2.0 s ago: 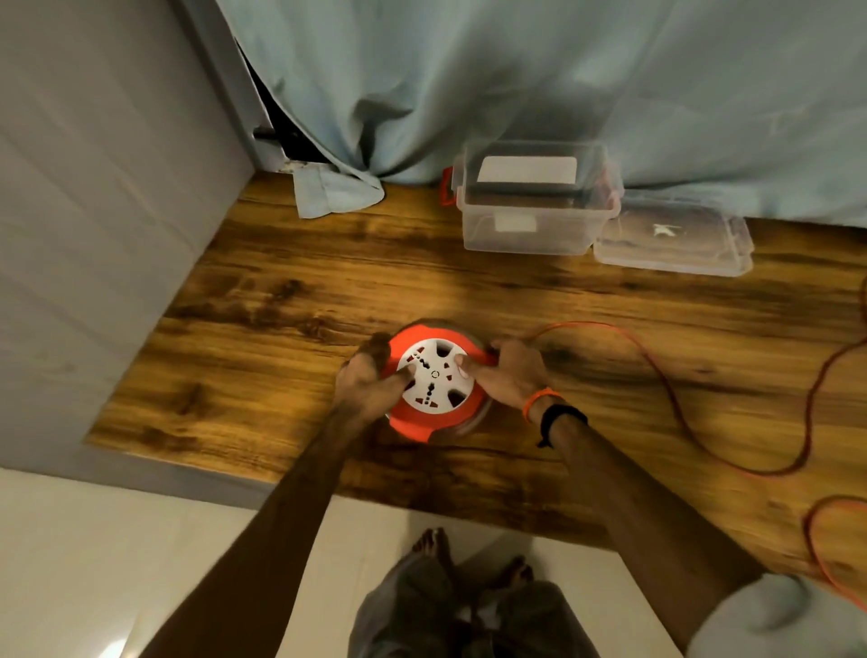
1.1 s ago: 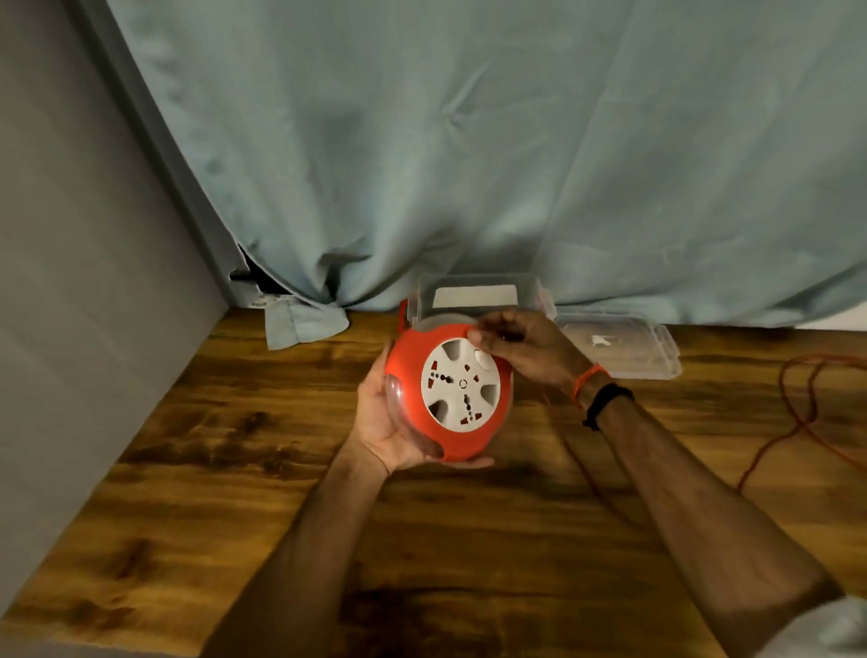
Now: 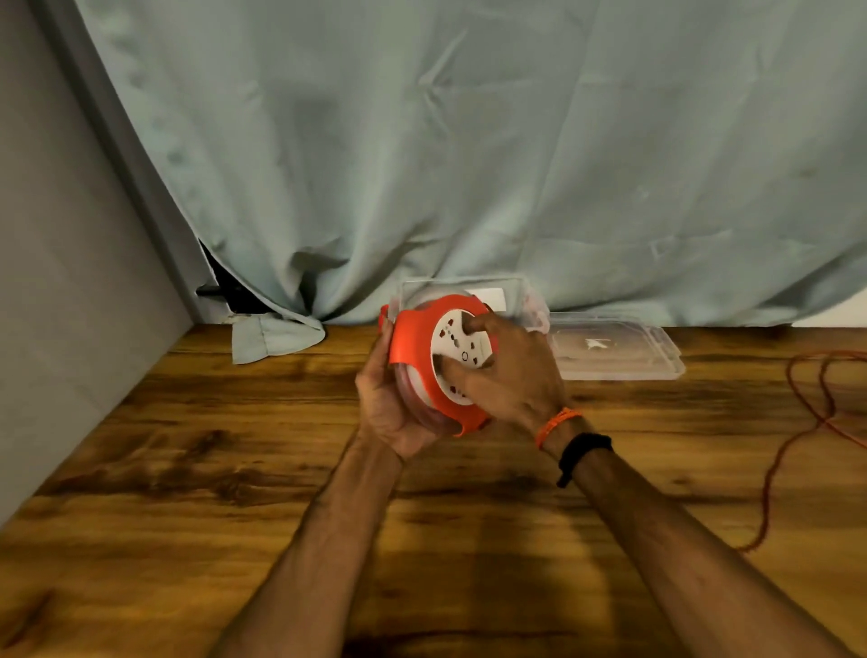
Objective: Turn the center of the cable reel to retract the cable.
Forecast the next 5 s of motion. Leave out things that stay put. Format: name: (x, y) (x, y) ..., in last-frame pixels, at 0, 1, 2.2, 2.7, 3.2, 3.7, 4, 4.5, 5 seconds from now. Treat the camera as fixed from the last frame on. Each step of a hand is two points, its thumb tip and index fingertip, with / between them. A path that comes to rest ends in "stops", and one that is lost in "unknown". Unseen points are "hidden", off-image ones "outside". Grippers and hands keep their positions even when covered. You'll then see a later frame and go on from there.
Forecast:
orange and white cable reel: (444, 361) (460, 378) (455, 397) stops
left hand: (394, 323)/(462, 322) (413, 345)/(477, 338) (408, 382)/(470, 359) unknown
right hand: (432, 357)/(458, 320) (464, 402)/(462, 342) (476, 418)/(476, 364) unknown

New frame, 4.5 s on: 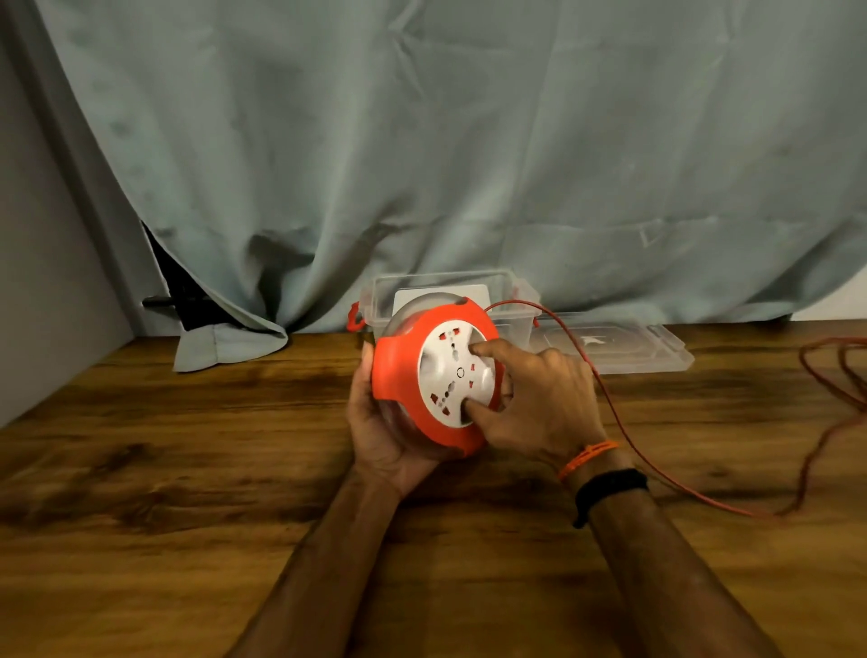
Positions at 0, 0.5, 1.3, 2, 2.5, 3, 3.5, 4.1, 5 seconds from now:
right hand: (458, 405)/(471, 341) (438, 381)/(481, 396) (446, 405)/(477, 360) (464, 399)/(467, 334) (446, 407)/(481, 362) (447, 377)/(482, 383) (463, 404)/(464, 328) (440, 372)/(484, 398) (428, 397)/(480, 385)

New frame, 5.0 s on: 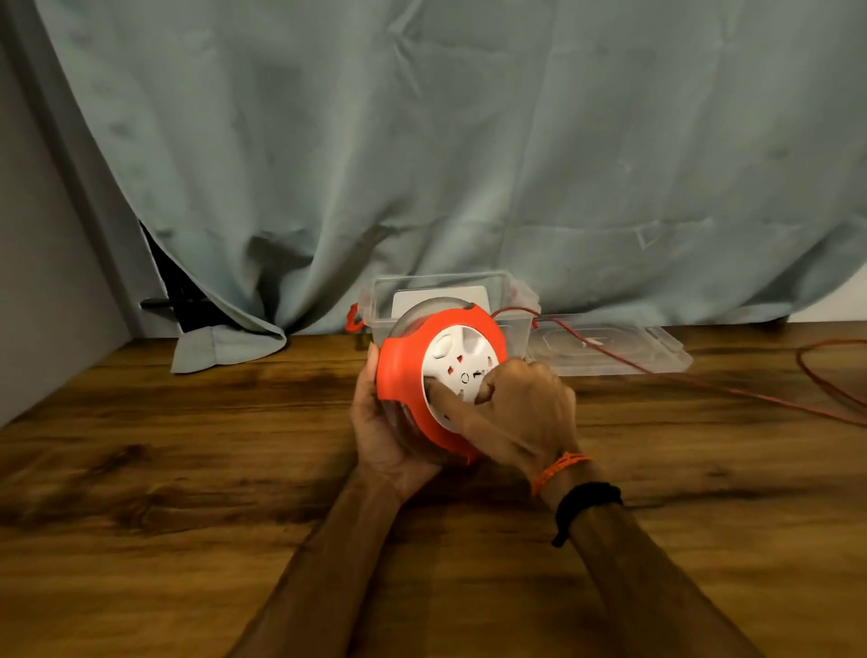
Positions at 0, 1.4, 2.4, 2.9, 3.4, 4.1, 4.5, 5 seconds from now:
right hand: (428, 396)/(479, 385) (424, 395)/(479, 392) (448, 411)/(478, 365) (442, 387)/(486, 387) (473, 399)/(458, 328) (431, 367)/(472, 402) (474, 412)/(472, 347) (438, 408)/(489, 390)

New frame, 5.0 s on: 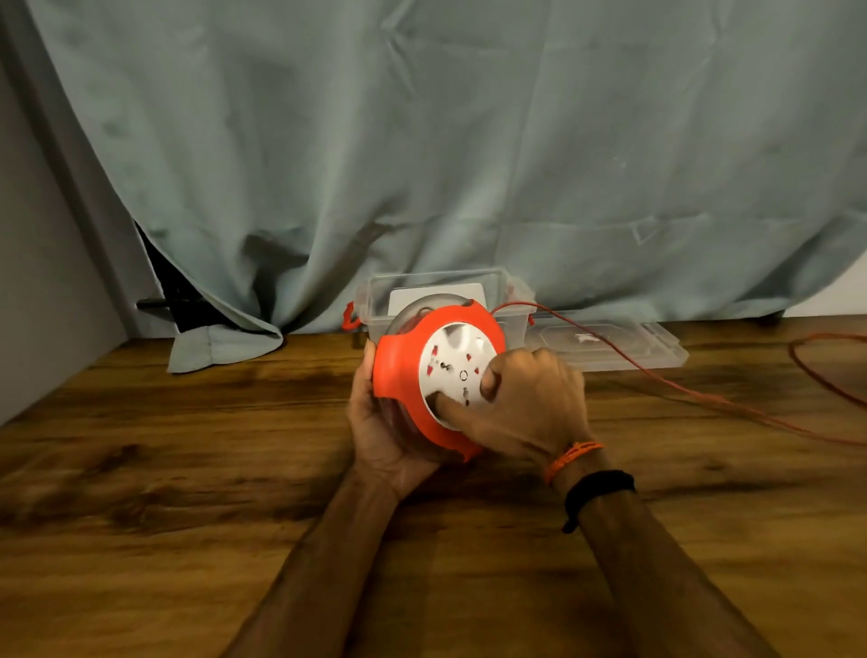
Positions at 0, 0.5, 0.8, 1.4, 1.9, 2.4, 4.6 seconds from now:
right hand: (433, 404)/(485, 387) (462, 389)/(481, 371) (473, 400)/(460, 332) (425, 396)/(481, 390) (478, 392)/(472, 348) (466, 408)/(470, 343) (482, 393)/(466, 332)

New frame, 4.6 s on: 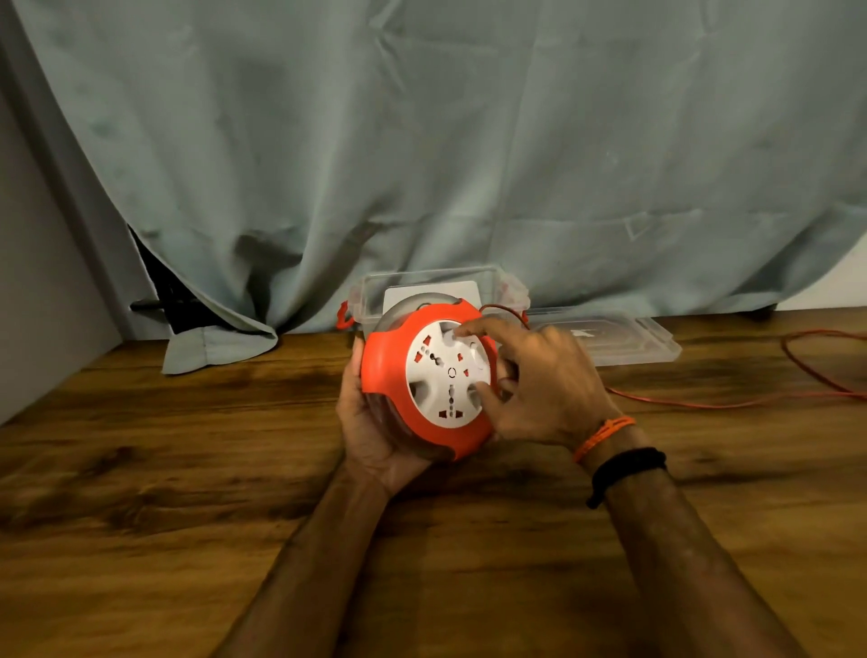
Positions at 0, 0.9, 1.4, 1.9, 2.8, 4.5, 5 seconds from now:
right hand: (475, 388)/(458, 328) (416, 392)/(468, 380) (471, 394)/(452, 328) (445, 407)/(470, 353) (470, 396)/(455, 325) (441, 406)/(467, 353) (426, 376)/(481, 390)

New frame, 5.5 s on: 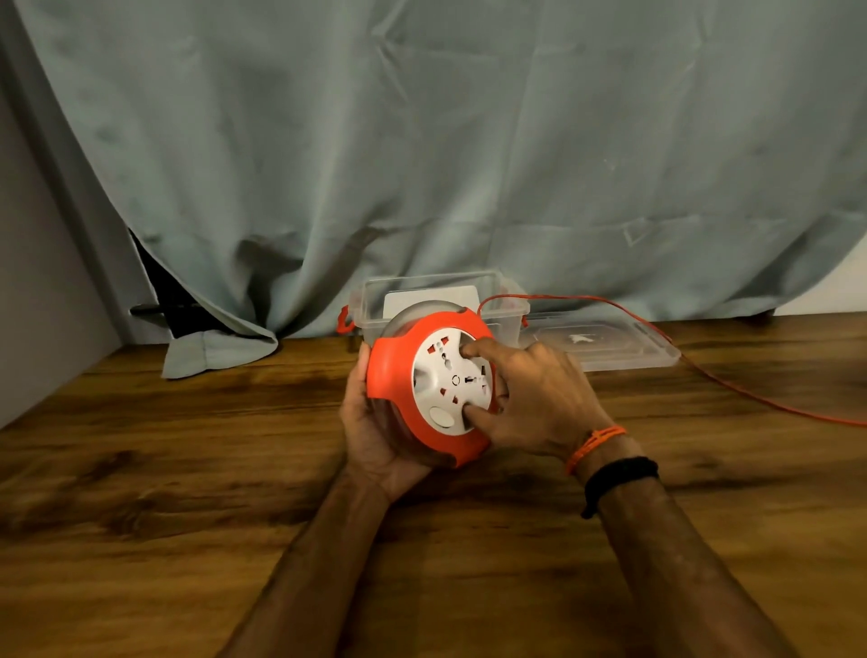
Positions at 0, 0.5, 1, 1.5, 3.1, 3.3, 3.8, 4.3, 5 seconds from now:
right hand: (460, 409)/(457, 340) (416, 390)/(472, 374) (466, 405)/(459, 343) (442, 411)/(471, 360) (424, 409)/(470, 380) (423, 409)/(471, 381) (480, 391)/(455, 336) (461, 412)/(464, 352) (424, 398)/(481, 403)

